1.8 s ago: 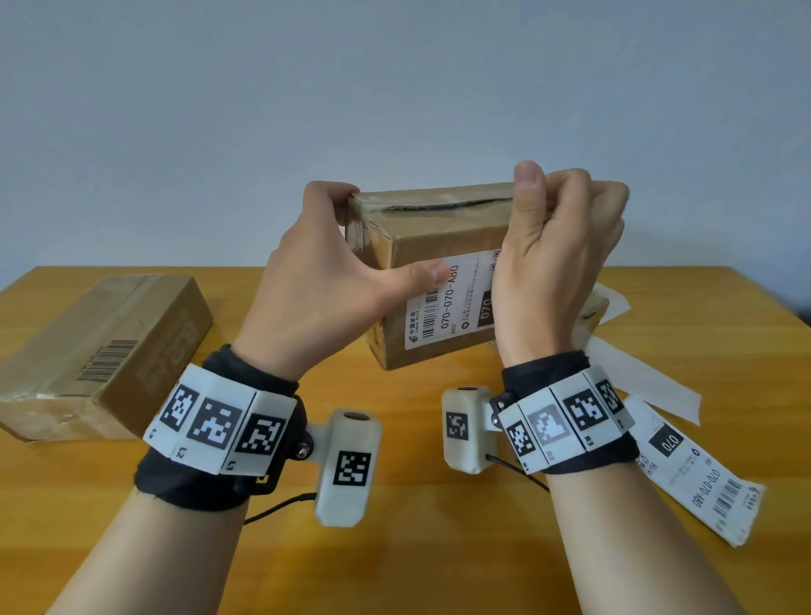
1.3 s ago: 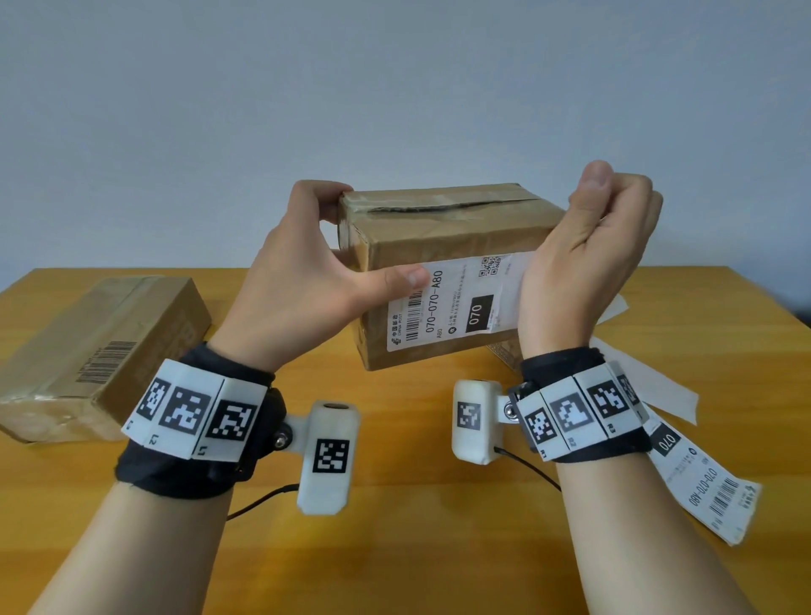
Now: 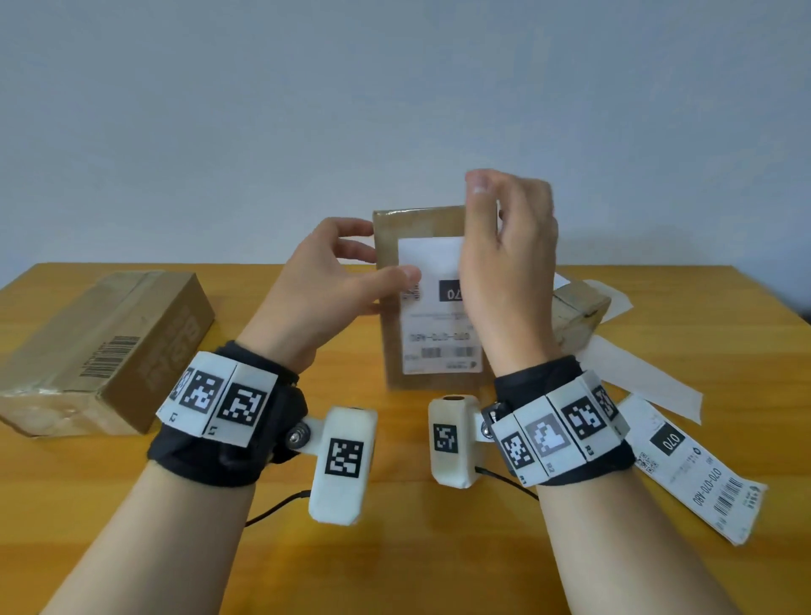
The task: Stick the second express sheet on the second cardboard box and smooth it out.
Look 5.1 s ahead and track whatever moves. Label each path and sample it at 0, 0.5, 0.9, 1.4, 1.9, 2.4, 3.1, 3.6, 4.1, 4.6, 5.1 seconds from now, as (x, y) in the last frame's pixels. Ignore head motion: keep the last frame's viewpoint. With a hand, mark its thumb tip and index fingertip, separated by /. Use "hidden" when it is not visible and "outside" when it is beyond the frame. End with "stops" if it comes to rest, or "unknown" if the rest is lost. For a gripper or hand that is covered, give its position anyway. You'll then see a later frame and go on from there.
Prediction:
brown cardboard box with shipping label and white scuff: (437, 298) (431, 291) (435, 282) (426, 253) (449, 268) (462, 260) (422, 264) (410, 268) (429, 268) (456, 258) (444, 251)
left hand: (417, 267)/(377, 232) (413, 282)/(374, 213) (415, 275)/(368, 191) (411, 246)/(361, 162) (452, 283)/(387, 168) (465, 308)/(400, 167) (443, 269)/(381, 166) (389, 210)/(346, 182) (415, 221)/(370, 181) (461, 247)/(408, 171) (438, 249)/(393, 164)
right hand: (484, 183)/(463, 184) (459, 195)/(454, 192) (474, 193)/(471, 171) (418, 190)/(478, 145) (494, 173)/(513, 174) (574, 163)/(546, 204) (488, 168)/(476, 217) (446, 173)/(453, 167) (435, 184)/(484, 192) (564, 162)/(544, 213) (594, 174)/(534, 215)

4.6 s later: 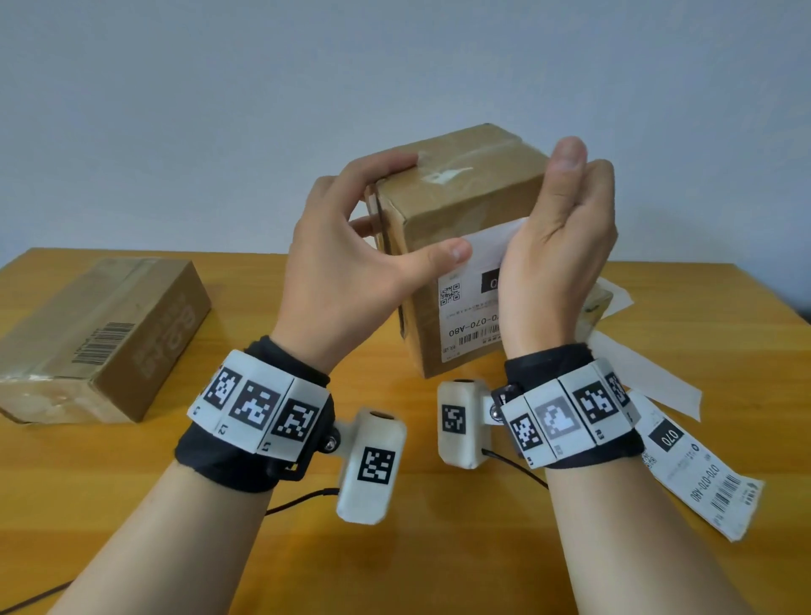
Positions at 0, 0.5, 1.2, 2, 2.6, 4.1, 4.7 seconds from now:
brown cardboard box with shipping label and white scuff: (459, 247) (447, 240) (466, 254) (391, 184) (428, 249) (443, 257) (415, 182)
left hand: (465, 236)/(412, 156) (442, 237)/(396, 149) (477, 255)/(433, 163) (374, 181)/(308, 142) (395, 239)/(332, 187) (425, 246)/(360, 163) (388, 224)/(311, 177)
right hand: (572, 150)/(550, 203) (602, 163)/(540, 205) (610, 152)/(555, 184) (509, 170)/(491, 195) (485, 174)/(492, 194) (562, 168)/(521, 191) (467, 191)/(516, 198)

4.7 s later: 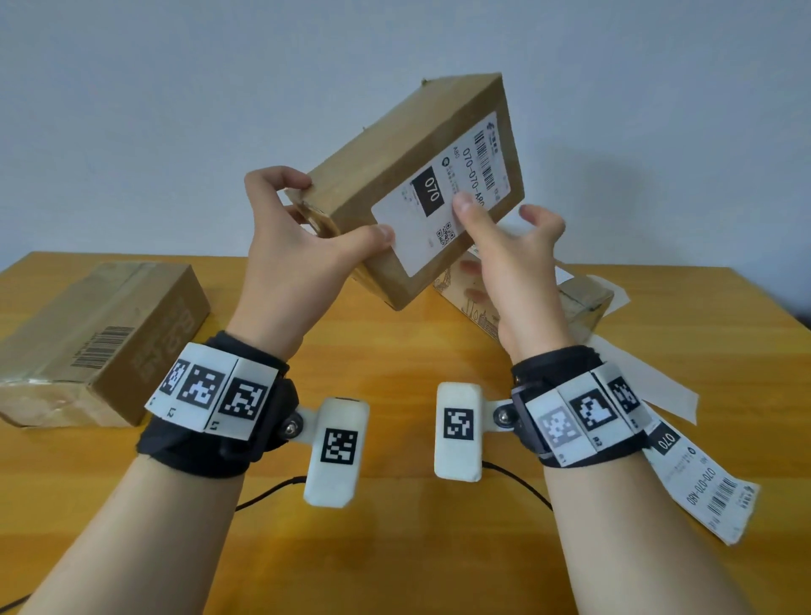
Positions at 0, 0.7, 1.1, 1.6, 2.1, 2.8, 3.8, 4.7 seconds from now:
brown cardboard box with shipping label and white scuff: (412, 188) (397, 226) (406, 227) (413, 244) (422, 277) (443, 261) (441, 264) (436, 249)
left hand: (385, 229)/(309, 182) (398, 226)/(327, 235) (365, 219)/(351, 240) (394, 220)/(339, 229) (417, 215)/(356, 192) (480, 274)/(389, 223) (447, 240)/(409, 197) (412, 230)/(381, 168)
right hand: (463, 196)/(513, 203) (415, 224)/(445, 209) (428, 221)/(456, 208) (474, 183)/(466, 213) (489, 187)/(479, 216) (540, 164)/(534, 196) (486, 160)/(526, 173) (573, 172)/(508, 208)

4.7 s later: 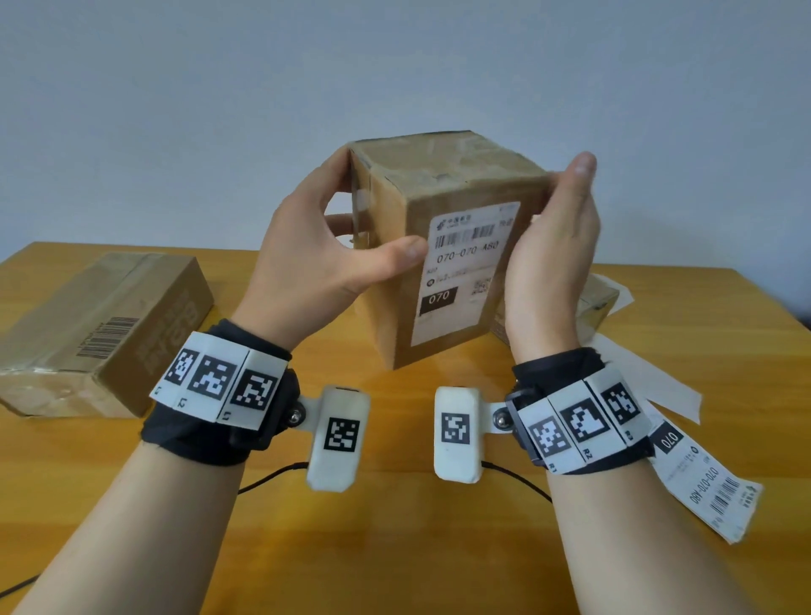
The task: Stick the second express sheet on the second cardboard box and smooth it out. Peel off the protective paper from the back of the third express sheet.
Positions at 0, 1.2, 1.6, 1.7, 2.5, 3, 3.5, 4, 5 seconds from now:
brown cardboard box with shipping label and white scuff: (446, 243) (429, 226) (427, 218) (408, 204) (418, 218) (376, 211) (407, 305) stops
white printed express sheet: (696, 472) (696, 472) (696, 472) (696, 472) (696, 472) (696, 472) (696, 472) (696, 472) (736, 502)
left hand: (424, 224)/(392, 162) (441, 235)/(363, 149) (422, 230)/(374, 170) (406, 218)/(358, 164) (438, 213)/(340, 146) (367, 194)/(339, 190) (389, 251)/(365, 249) (409, 240)/(414, 225) (624, 429)/(617, 415)
right hand: (585, 168)/(518, 204) (546, 165)/(509, 201) (488, 167)/(503, 200) (495, 175)/(496, 221) (473, 170)/(509, 172) (433, 189)/(466, 187) (435, 236)/(433, 285) (485, 266)/(485, 305) (779, 483)/(728, 439)

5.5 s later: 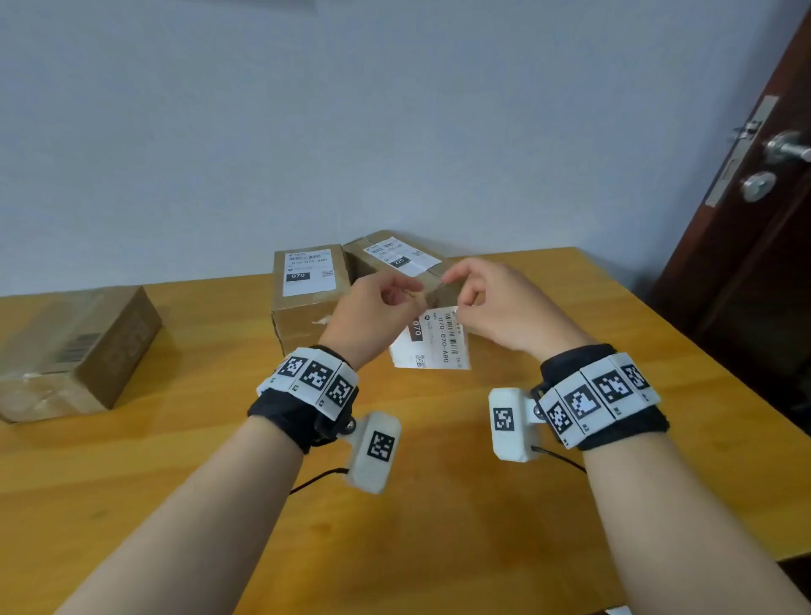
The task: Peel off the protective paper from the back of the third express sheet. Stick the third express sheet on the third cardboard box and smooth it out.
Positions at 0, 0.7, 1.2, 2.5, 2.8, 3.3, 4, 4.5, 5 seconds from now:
brown cardboard box with shipping label and white scuff: (310, 294) (310, 294) (310, 294) (310, 294) (310, 294) (310, 294) (352, 274) (289, 256) (289, 256)
taped cardboard box with printed barcode: (76, 351) (76, 351) (76, 351) (76, 351) (76, 351) (76, 351) (76, 351) (44, 345) (203, 321)
white printed express sheet: (431, 339) (289, 307) (296, 302) (366, 222) (389, 204) (378, 228) (378, 240) (320, 265) (315, 265)
translucent white backing paper: hidden hidden hidden (257, 241) (394, 279) (437, 463) stops
brown cardboard box with shipping label: (399, 264) (399, 264) (399, 264) (399, 264) (399, 264) (399, 264) (421, 264) stops
left hand: (422, 297)/(424, 289) (313, 271)/(308, 277) (304, 257)/(311, 272) (225, 237)/(240, 244) (364, 254)/(370, 261) (291, 267)/(285, 245) (335, 267)/(327, 259) (172, 318)/(120, 305) (262, 300)/(242, 288)
right hand: (462, 309)/(441, 281) (336, 257)/(328, 246) (325, 262)/(316, 260) (415, 216)/(416, 210) (436, 191)/(439, 188) (414, 214)/(414, 209) (404, 227)/(403, 223) (354, 248)/(347, 246) (349, 248)/(342, 246)

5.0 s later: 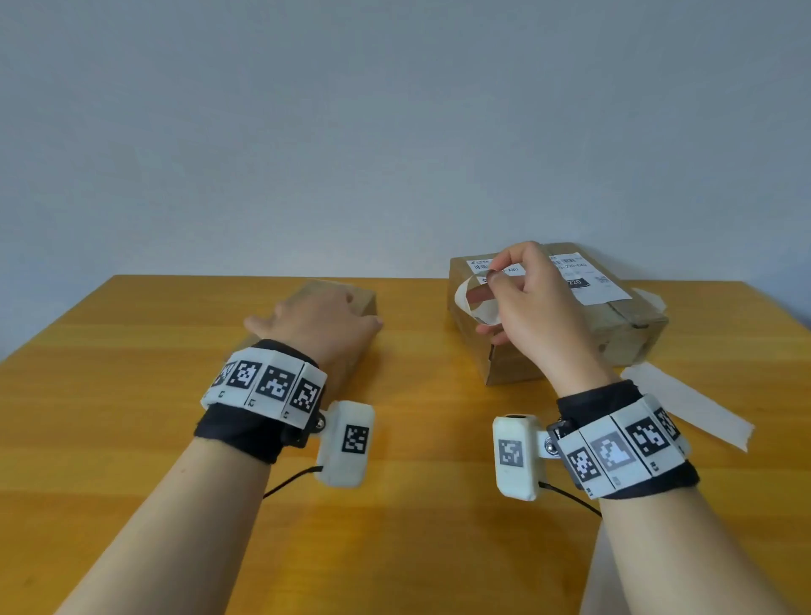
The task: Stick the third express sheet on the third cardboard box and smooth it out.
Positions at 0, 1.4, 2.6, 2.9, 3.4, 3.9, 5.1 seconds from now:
taped cardboard box with printed barcode: (317, 336) (431, 388) (431, 388) (431, 388) (431, 388) (431, 388) (433, 311)
white printed express sheet: (475, 295) (429, 298) (422, 339) (423, 341) (425, 336) (424, 344) (448, 307)
left hand: (381, 317)/(356, 298) (407, 279)/(400, 283) (404, 306)/(398, 318) (407, 309)/(399, 320) (407, 309)/(400, 321) (411, 312)/(400, 323) (434, 317)/(364, 235)
right hand: (495, 270)/(488, 265) (442, 337)/(433, 314) (431, 369)/(413, 366) (433, 372)/(413, 368) (439, 366)/(418, 363) (436, 379)/(418, 374) (462, 279)/(446, 265)

